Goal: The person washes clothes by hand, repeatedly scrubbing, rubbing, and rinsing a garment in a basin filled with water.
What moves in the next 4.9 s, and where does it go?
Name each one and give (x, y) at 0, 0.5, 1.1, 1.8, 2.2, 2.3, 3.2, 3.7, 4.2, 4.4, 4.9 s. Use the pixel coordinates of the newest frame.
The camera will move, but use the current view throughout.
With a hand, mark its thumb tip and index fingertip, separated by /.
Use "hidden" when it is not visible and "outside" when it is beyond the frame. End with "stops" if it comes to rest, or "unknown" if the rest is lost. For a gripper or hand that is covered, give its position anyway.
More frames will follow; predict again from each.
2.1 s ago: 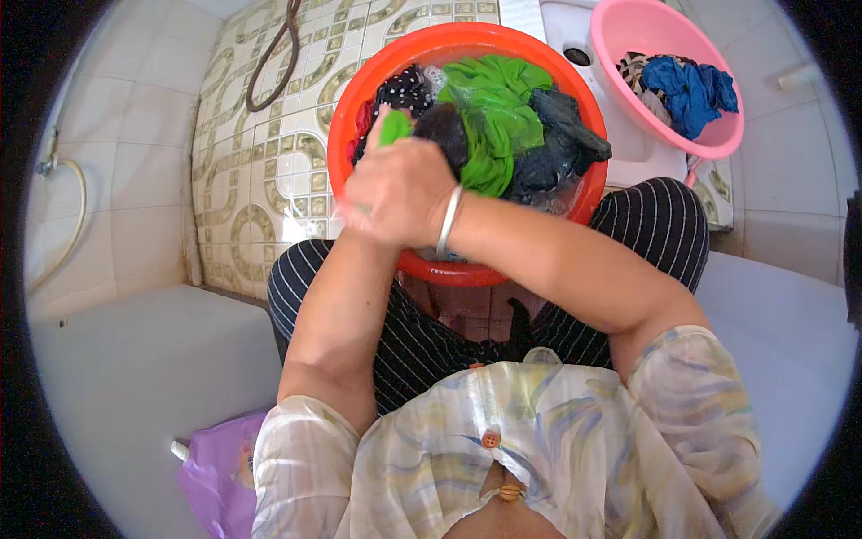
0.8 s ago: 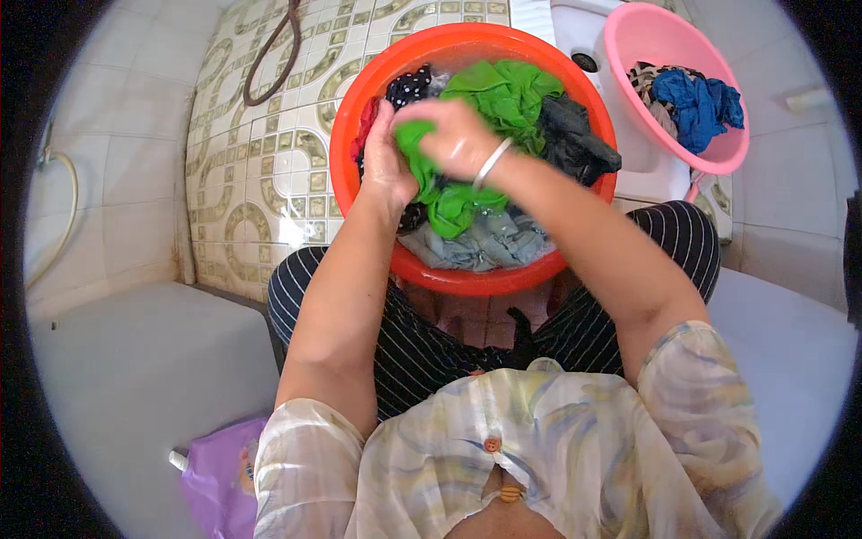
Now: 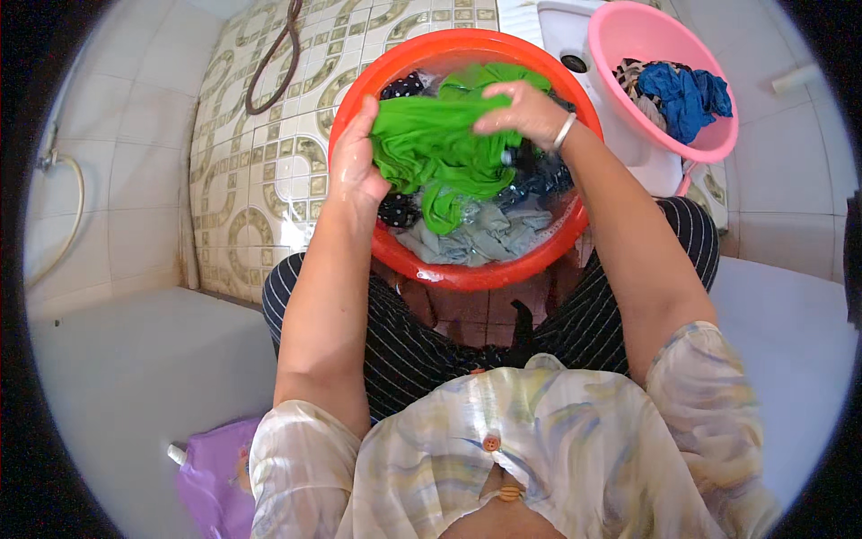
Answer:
green shirt with black trim: (447, 141) (493, 142) (426, 138) outside outside outside (453, 145) (430, 129) (484, 44) (478, 46) (451, 56)
left hand: (369, 97)/(395, 99) (451, 115)/(476, 114) (364, 68)/(396, 73) (462, 139)/(442, 126) (432, 77)/(402, 53) (406, 75)/(412, 64) (313, 68)/(317, 52) (402, 116)/(407, 78) (338, 98)/(342, 84) (287, 90)/(300, 69) (222, 121)/(234, 74)
right hand: (474, 126)/(470, 101) (436, 109)/(444, 109) (454, 148)/(456, 121) unknown

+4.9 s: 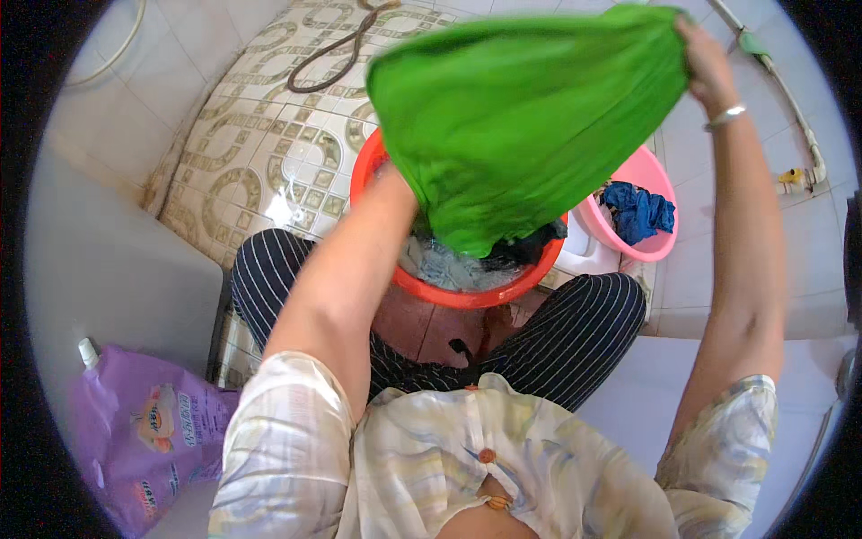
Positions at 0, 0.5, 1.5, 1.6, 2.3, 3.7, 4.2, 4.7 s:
green shirt with black trim: (519, 121) (473, 172) (375, 190) (372, 192) (384, 153) (392, 181) (366, 196) (400, 183)
left hand: (371, 66)/(404, 45) (366, 133)/(397, 115) (384, 170)/(396, 153) (389, 170)/(400, 153) (403, 193)/(409, 180) (301, 164)/(322, 155) (288, 169)/(307, 159) (318, 169)/(342, 151)
right hand: (677, 12)/(662, 18) (603, 59)/(592, 66) (319, 174)/(316, 170) (315, 186)/(313, 179) (295, 210)/(297, 202) (365, 205)/(360, 199) (403, 166)/(402, 162) (315, 178)/(322, 150)

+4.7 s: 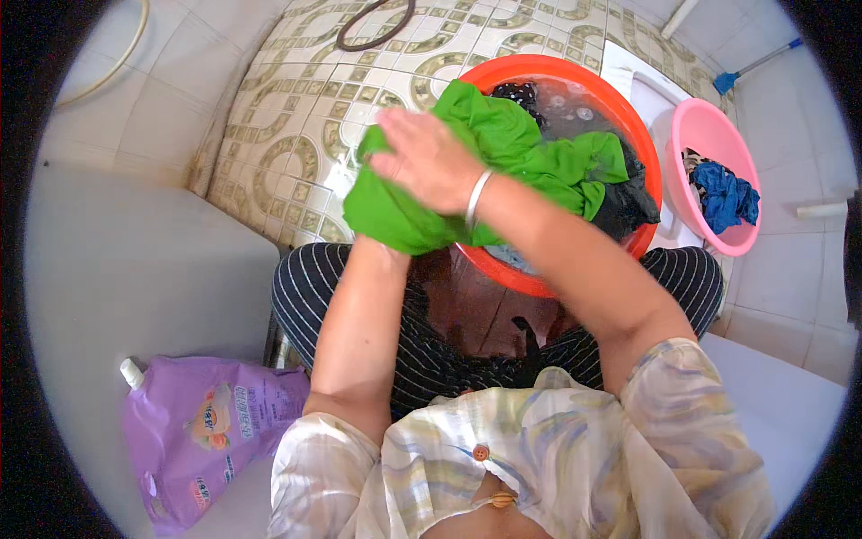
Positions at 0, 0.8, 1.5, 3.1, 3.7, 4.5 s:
green shirt with black trim: (482, 159) (483, 157) (465, 185) (497, 193) (527, 212) (500, 218)
small piece of soap: hidden hidden hidden (470, 109) (493, 145) (524, 200)
left hand: (382, 143)/(410, 121) (459, 108)/(483, 90) unknown
right hand: (380, 157)/(386, 121) (524, 8)/(504, 17) (476, 211)/(467, 174) (461, 120)/(463, 121) (467, 229)/(467, 228) (526, 204)/(522, 200)

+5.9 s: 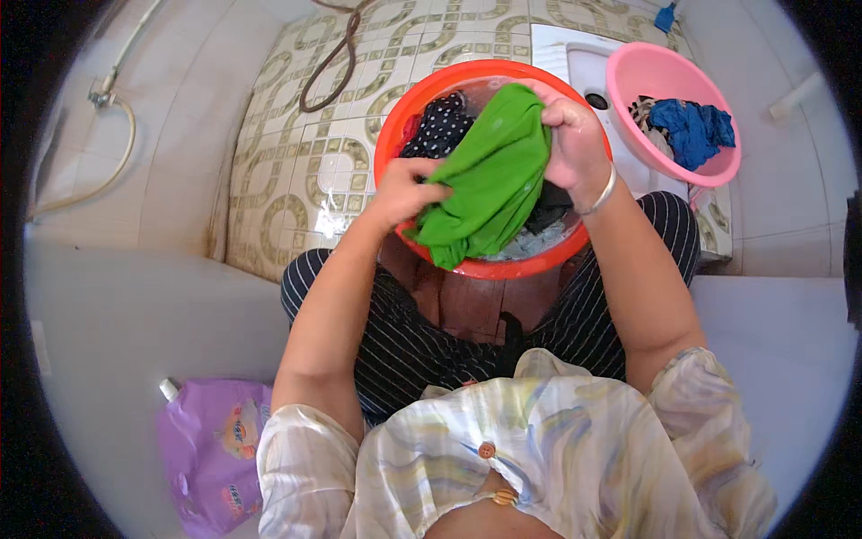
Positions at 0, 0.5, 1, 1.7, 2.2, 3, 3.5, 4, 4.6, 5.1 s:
green shirt with black trim: (488, 178) (490, 178) (503, 205) (496, 202) (485, 211) (486, 177) (483, 204) (490, 175) (492, 208) (474, 181)
left hand: (440, 192)/(449, 175) (438, 163)/(457, 171) (465, 156)/(486, 161) (459, 145)/(458, 174) (455, 157)/(465, 155) (427, 154)/(436, 166) (463, 162)/(460, 164) (429, 151)/(442, 158) (449, 149)/(473, 149) (420, 134)/(442, 137)
right hand: (539, 117)/(499, 96) (425, 214)/(430, 207) (468, 158)/(479, 174) (481, 152)/(488, 159) (458, 172)/(453, 160) (421, 197)/(435, 202) (489, 176)/(479, 163) (415, 197)/(425, 190) (451, 152)/(464, 162) (530, 88)/(513, 106)

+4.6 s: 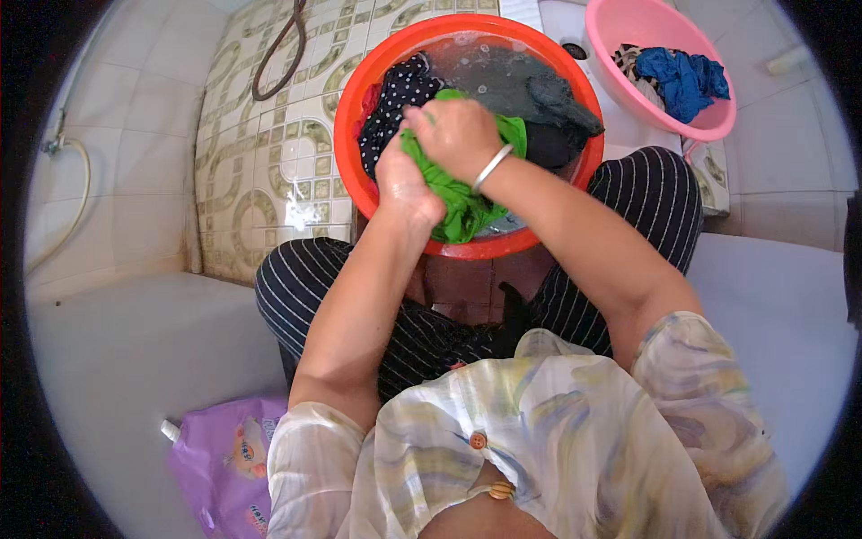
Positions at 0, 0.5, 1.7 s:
green shirt with black trim: (465, 182) (439, 155) (469, 181)
left hand: (406, 121)/(434, 117) (366, 112)/(394, 110) (419, 122)/(453, 118)
right hand: (407, 125)/(425, 133) (494, 39)/(475, 62) (415, 112)/(434, 122)

